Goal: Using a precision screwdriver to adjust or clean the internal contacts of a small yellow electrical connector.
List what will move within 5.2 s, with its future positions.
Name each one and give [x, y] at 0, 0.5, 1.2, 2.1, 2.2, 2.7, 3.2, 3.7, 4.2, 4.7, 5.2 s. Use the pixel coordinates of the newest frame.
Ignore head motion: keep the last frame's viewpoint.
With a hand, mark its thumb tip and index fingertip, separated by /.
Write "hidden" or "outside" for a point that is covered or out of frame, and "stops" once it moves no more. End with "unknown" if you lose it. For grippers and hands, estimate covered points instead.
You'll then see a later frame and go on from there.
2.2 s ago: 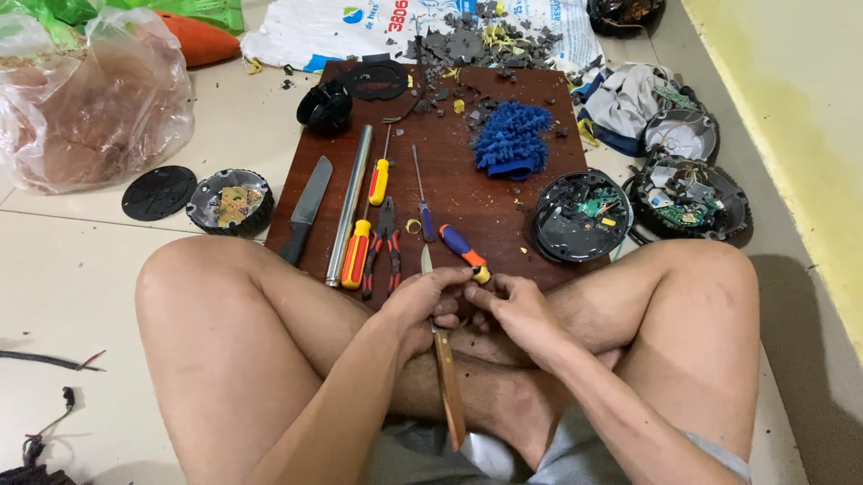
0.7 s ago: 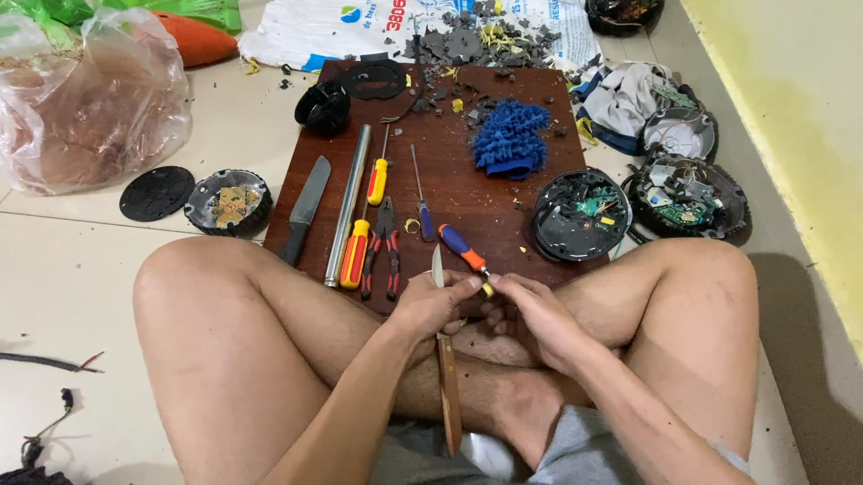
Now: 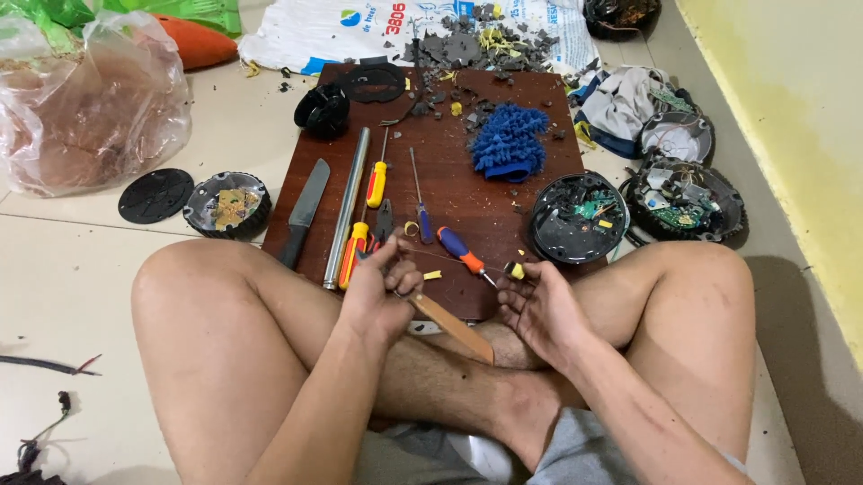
wooden-handled knife: [429, 309] [432, 362] [423, 349] [412, 326] [419, 335] [420, 348] [417, 360] [409, 336] [365, 272] [325, 216] [393, 289]
small yellow and black connector: [514, 271] [492, 272] [508, 263] [490, 263] [494, 260] [493, 262] [494, 264] [499, 259] [523, 248] [484, 260] [488, 260]
left hand: [401, 238]/[403, 234] [491, 296]/[491, 295] [433, 282]/[429, 288] [428, 258]/[421, 262] [436, 289]/[426, 289] [431, 287]/[421, 291] [439, 293]/[432, 301] [437, 264]/[431, 277] [446, 280]/[440, 284] [292, 184]/[289, 180] [394, 225]/[405, 214]
right hand: [524, 264]/[511, 276] [497, 273]/[499, 272] [511, 267]/[510, 270] [493, 269]/[497, 269] [497, 267]/[501, 267] [497, 267]/[503, 267] [497, 268]/[503, 269] [507, 260]/[504, 262] [533, 251]/[530, 257] [489, 267]/[492, 261] [492, 269]/[495, 261]

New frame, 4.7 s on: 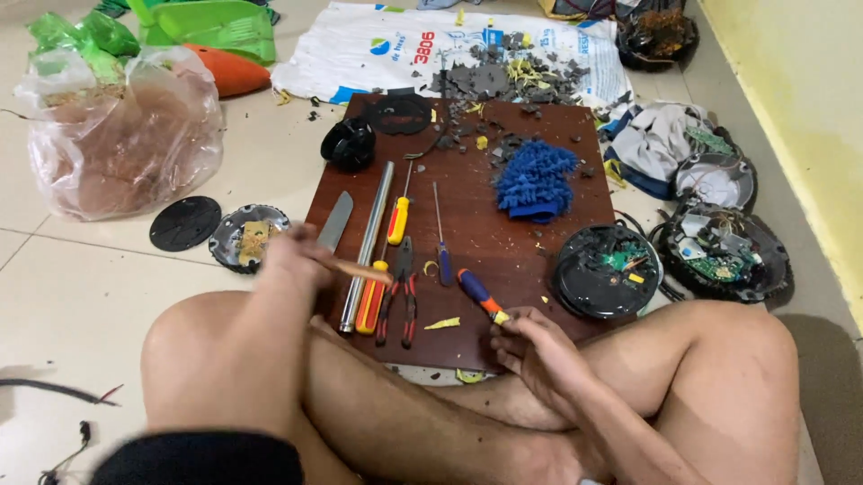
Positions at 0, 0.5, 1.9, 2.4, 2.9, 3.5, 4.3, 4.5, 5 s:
wooden-handled knife: [337, 264] [405, 350] [479, 399] stops
small yellow and black connector: [500, 317] [504, 318] [504, 342] [498, 342] [499, 335] [500, 332] [489, 334] [477, 359] [474, 371]
left hand: [305, 231]/[302, 228] [407, 280]/[418, 268] [419, 296]/[433, 307] [442, 307]/[457, 299] [473, 358]/[476, 347] [480, 348]/[490, 348] [497, 363]/[492, 353] [477, 335]/[477, 320] [476, 340]/[474, 321]
right hand: [505, 324]/[509, 317] [508, 328]/[511, 319] [509, 342]/[504, 335] [504, 347]/[498, 331] [508, 335]/[505, 331] [508, 343]/[506, 322] [491, 345]/[497, 328] [486, 370]/[487, 346] [482, 380]/[480, 358]

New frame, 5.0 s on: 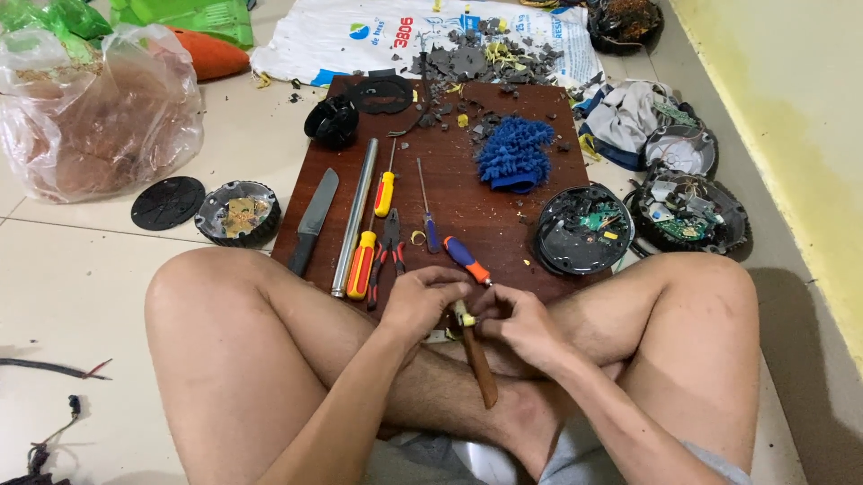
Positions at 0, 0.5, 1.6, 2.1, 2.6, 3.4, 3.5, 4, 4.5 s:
wooden-handled knife: [472, 346] [472, 346] [472, 346] [472, 346] [472, 346] [472, 346] [472, 346] [472, 346] [448, 326]
small yellow and black connector: [467, 321] [480, 288] hidden hidden [484, 301] [495, 304] [485, 289] [489, 275] [500, 274]
left hand: [468, 289]/[466, 274] [486, 297]/[479, 293] [476, 314]/[485, 306] [482, 312]/[472, 298] [488, 302]/[479, 302] [309, 210]/[306, 211] [258, 209]/[253, 202] [328, 222]/[339, 235] [458, 289]/[449, 292]
right hand: [474, 330]/[472, 311] [485, 297]/[486, 283] [467, 320]/[451, 304] [476, 316]/[473, 306] [480, 301]/[481, 302] [494, 317]/[484, 289] [490, 296]/[487, 282] [496, 269]/[479, 276] [504, 275]/[503, 267]

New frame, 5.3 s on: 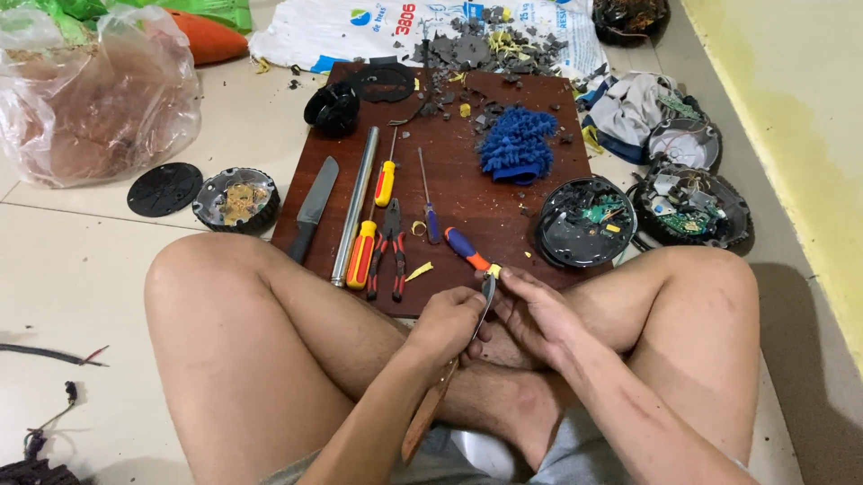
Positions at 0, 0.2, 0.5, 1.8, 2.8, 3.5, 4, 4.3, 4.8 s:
wooden-handled knife: [452, 364] [450, 367] [452, 368] [446, 365] [448, 365] [488, 300] [488, 300] [489, 299] [487, 383]
small yellow and black connector: [494, 271] [494, 271] [496, 272] [495, 278] [497, 278] [495, 280] [493, 280] [493, 279] [485, 289]
right hand: [499, 268]/[499, 266] [502, 272]/[500, 267] [504, 275]/[501, 272] [503, 276]/[499, 276] [504, 277]/[502, 277] [499, 274]/[494, 277] [500, 276]/[493, 278] [498, 274]/[493, 275] [481, 295]/[473, 289]

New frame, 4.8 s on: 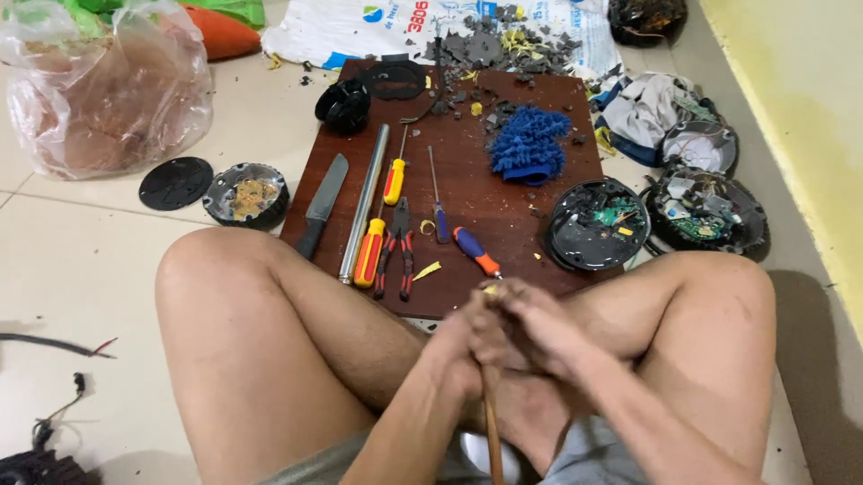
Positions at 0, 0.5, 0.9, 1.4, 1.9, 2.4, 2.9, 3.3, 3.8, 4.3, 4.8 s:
wooden-handled knife: [489, 384] [465, 389] [465, 390] [470, 387] [465, 384] [469, 388] [469, 389] [471, 402] [498, 313] [497, 307] [492, 289]
small yellow and black connector: [491, 290] [503, 284] stops
left hand: [484, 289]/[485, 312] [495, 299]/[500, 314] [494, 301]/[495, 315] [493, 300]/[497, 311] [493, 297]/[501, 313] [496, 303]/[505, 319] [495, 302]/[506, 318] [491, 298]/[504, 316] [496, 307]/[506, 327] [494, 303]/[504, 319] [488, 296]/[487, 298]
right hand: [486, 295]/[478, 290] [511, 281]/[497, 271] [513, 280]/[503, 274] [512, 279]/[503, 277] [509, 281]/[504, 280] [511, 282]/[506, 280] [512, 281]/[509, 280] [510, 280]/[505, 281] [515, 282]/[508, 283] [511, 282]/[504, 279] [512, 274]/[507, 268]

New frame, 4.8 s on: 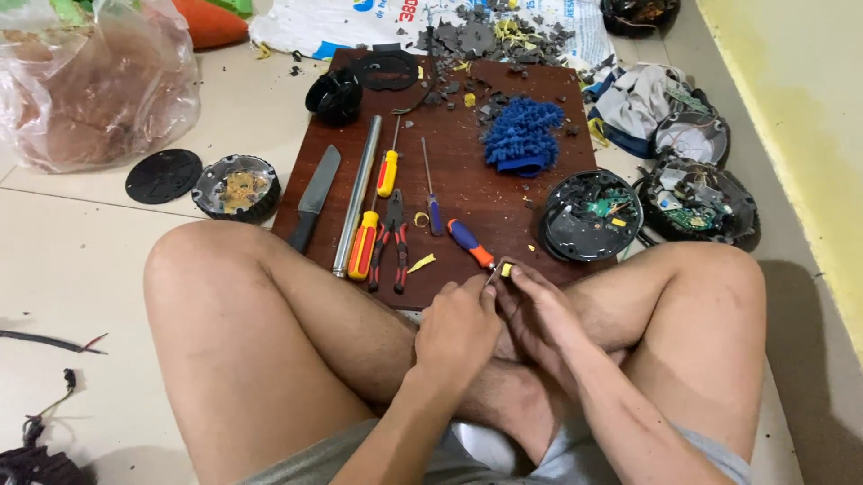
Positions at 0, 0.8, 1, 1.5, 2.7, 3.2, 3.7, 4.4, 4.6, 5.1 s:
wooden-handled knife: [491, 280] [492, 282] [493, 282] hidden hidden hidden hidden hidden hidden [437, 356]
small yellow and black connector: [506, 271] [503, 269] [502, 269] [480, 259] [491, 278] [494, 277] [495, 273] [493, 276] [493, 276] [503, 273]
left hand: [486, 288]/[485, 290] [493, 289]/[493, 271] [490, 292]/[496, 272] [472, 271]/[474, 255] [481, 279]/[481, 274] [485, 284]/[487, 271] [487, 289]/[489, 270] [479, 289]/[488, 270] [481, 284]/[494, 271] [479, 285]/[478, 285]
right hand: [510, 265]/[505, 260] [508, 272]/[502, 260] [508, 273]/[501, 264] [499, 279]/[494, 264] [498, 284]/[495, 259] [505, 275]/[501, 265] [498, 278]/[496, 260] [496, 281]/[499, 269] [497, 280]/[498, 270] [510, 273]/[509, 263]

